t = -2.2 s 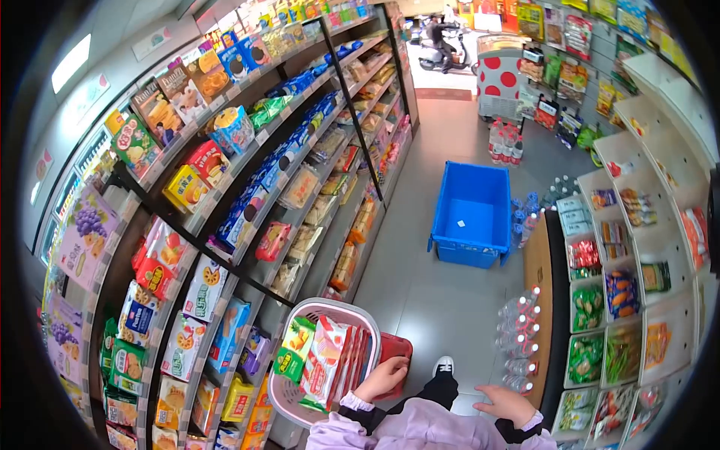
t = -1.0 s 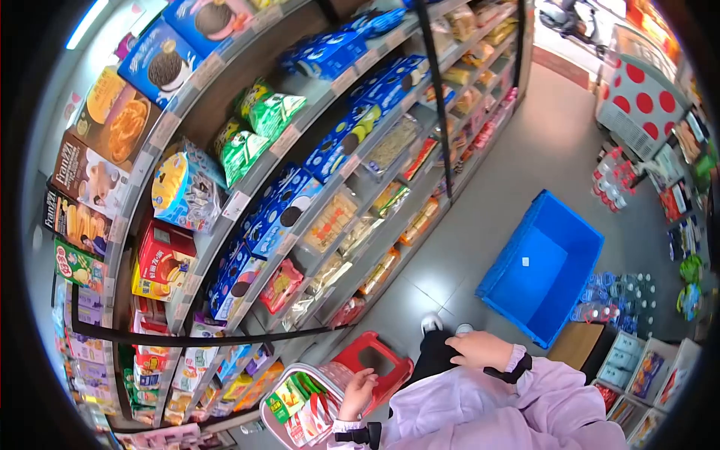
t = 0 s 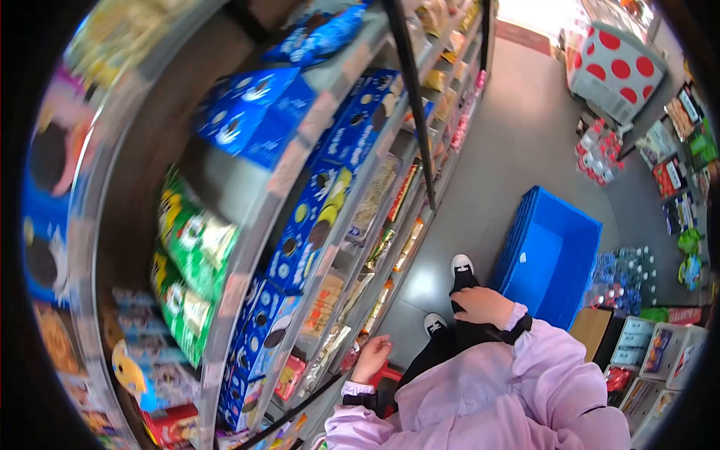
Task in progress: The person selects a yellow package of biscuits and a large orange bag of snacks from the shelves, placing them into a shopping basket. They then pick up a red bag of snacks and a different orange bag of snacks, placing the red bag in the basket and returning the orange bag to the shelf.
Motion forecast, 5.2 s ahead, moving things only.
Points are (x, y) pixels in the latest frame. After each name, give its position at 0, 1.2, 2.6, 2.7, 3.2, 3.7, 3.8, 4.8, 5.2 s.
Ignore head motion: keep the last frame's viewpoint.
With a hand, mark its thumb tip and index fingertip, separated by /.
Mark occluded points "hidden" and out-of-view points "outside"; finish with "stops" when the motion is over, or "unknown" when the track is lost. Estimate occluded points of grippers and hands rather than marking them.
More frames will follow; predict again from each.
yellow package of sachima biscuits: hidden (399, 209) (407, 248) (417, 260) (420, 317) (389, 385) (389, 396) outside outside
left hand: (388, 346)/(388, 337) (388, 249)/(381, 251) (402, 274)/(404, 274) (405, 286)/(408, 285) (385, 345)/(397, 342) (370, 401)/(382, 393) (374, 411)/(383, 401) outside outside
right hand: (457, 317)/(459, 303) (410, 207)/(411, 189) (425, 227)/(424, 221) (433, 234)/(432, 230) (452, 315)/(456, 292) (427, 376)/(424, 353) (429, 381)/(425, 360) outside outside

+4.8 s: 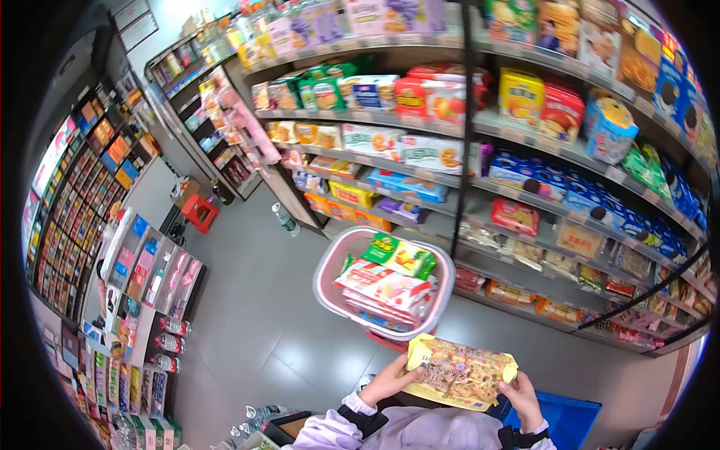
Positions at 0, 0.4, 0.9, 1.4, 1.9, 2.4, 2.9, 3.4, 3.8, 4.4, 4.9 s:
yellow package of sachima biscuits: (461, 372) (291, 363) (246, 338) (240, 277) (229, 244) (245, 216) (282, 209) (314, 207) (342, 218) (375, 232) (397, 235)
left hand: (422, 370)/(421, 356) (251, 362)/(256, 354) (218, 347)/(222, 341) (216, 282)/(220, 280) (207, 244)/(212, 241) (222, 215)/(229, 211) (263, 197)/(266, 203) (297, 199)/(300, 203) (325, 211)/(327, 213) (350, 227)/(360, 223) (368, 231)/(381, 224)
right hand: (498, 384)/(504, 372) (320, 364)/(331, 357) (260, 327)/(275, 325) (254, 263)/(265, 264) (238, 234)/(253, 234) (246, 223)/(258, 222) (283, 211)/(301, 217) (322, 208)/(339, 215) (354, 217)/(363, 229) (381, 227)/(390, 237) (403, 235)/(413, 243)

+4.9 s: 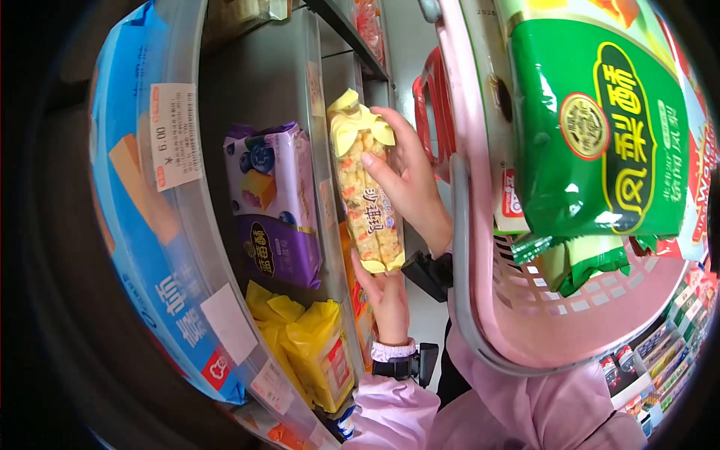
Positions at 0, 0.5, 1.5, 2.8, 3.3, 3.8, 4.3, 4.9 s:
yellow package of sachima biscuits: (367, 186) (343, 170) (341, 135) stops
left hand: (396, 274)/(356, 250) (367, 243)/(342, 231) (415, 298)/(396, 277) outside outside outside (583, 444)/(574, 433) unknown
right hand: (364, 157)/(374, 110) (346, 162)/(376, 119) (447, 305)/(444, 278) unknown

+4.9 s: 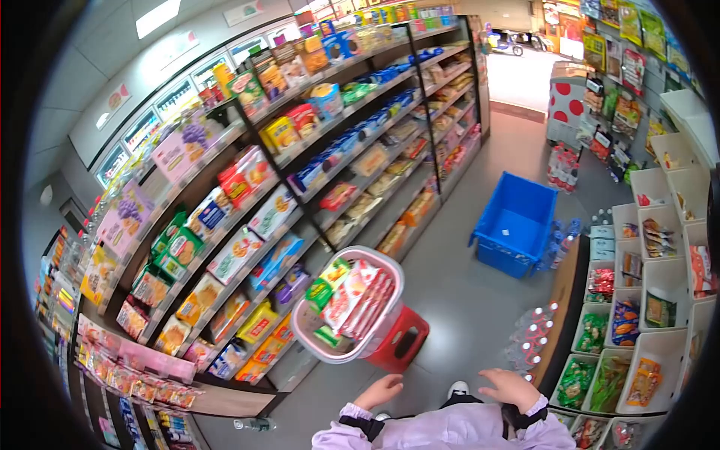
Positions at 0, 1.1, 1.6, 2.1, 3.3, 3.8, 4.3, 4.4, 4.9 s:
red and clear snack bag with gathered top: hidden (368, 268) (368, 268) (368, 268) (368, 268) (368, 268) (368, 268) (369, 267) (387, 247)
left hand: (400, 386)/(400, 377) (421, 274)/(419, 271) (410, 240)/(407, 241) (411, 211)/(405, 215) (389, 229)/(385, 231) (390, 252)/(385, 258) (399, 264)/(396, 268) (400, 265)/(397, 268) (400, 248)/(392, 266)
right hand: (479, 392)/(481, 374) (499, 254)/(499, 247) (466, 204)/(462, 202) (445, 172)/(438, 172) (384, 211)/(379, 216) (375, 243)/(377, 245) (366, 259)/(370, 262) (370, 259)/(370, 261) (387, 233)/(387, 235)

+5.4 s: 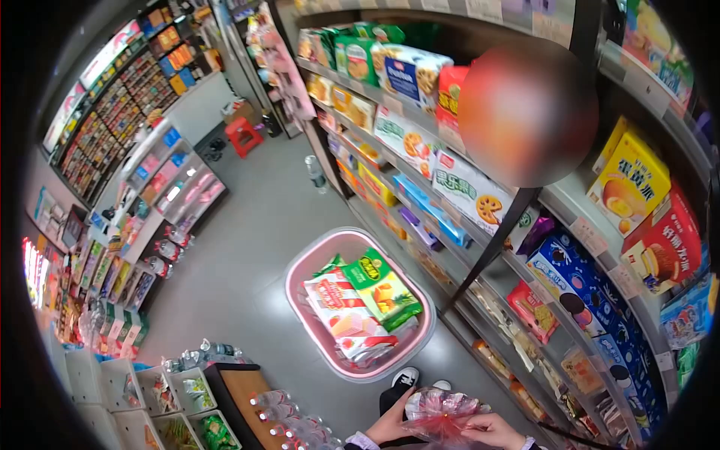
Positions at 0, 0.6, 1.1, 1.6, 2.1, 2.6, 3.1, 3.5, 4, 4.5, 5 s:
red and clear snack bag with gathered top: (443, 414) (335, 426) (215, 388) (205, 329) (209, 251) (219, 202) (243, 187) (280, 189) (322, 200) (351, 199) (354, 197)
left hand: (424, 431)/(412, 388) (313, 444)/(299, 404) (201, 405)/(191, 375) (182, 341)/(180, 320) (189, 261)/(194, 251) (201, 205)/(204, 190) (232, 180)/(239, 163) (266, 183)/(274, 167) (303, 196)/(312, 183) (334, 198)/(340, 187) (341, 192)/(344, 185)
right hand: (463, 433)/(461, 430) outside/(337, 448) (203, 388)/(204, 384) (202, 322)/(212, 303) (206, 246)/(222, 228) (214, 200)/(228, 185) (242, 177)/(254, 182) (282, 188)/(292, 187) (329, 201)/(335, 200) (354, 206)/(360, 204) (362, 201)/(366, 200)

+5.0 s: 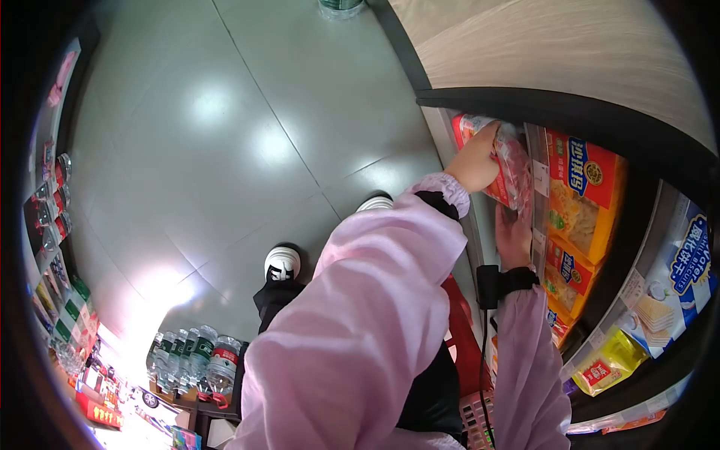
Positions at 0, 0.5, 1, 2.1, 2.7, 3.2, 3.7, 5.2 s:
left hand: (486, 159)/(496, 121) (424, 217)/(428, 176) (224, 403)/(226, 387) outside outside outside outside (484, 394)/(484, 387)
right hand: (518, 205)/(519, 191) (514, 211)/(505, 201) outside outside outside outside outside (485, 397)/(484, 391)

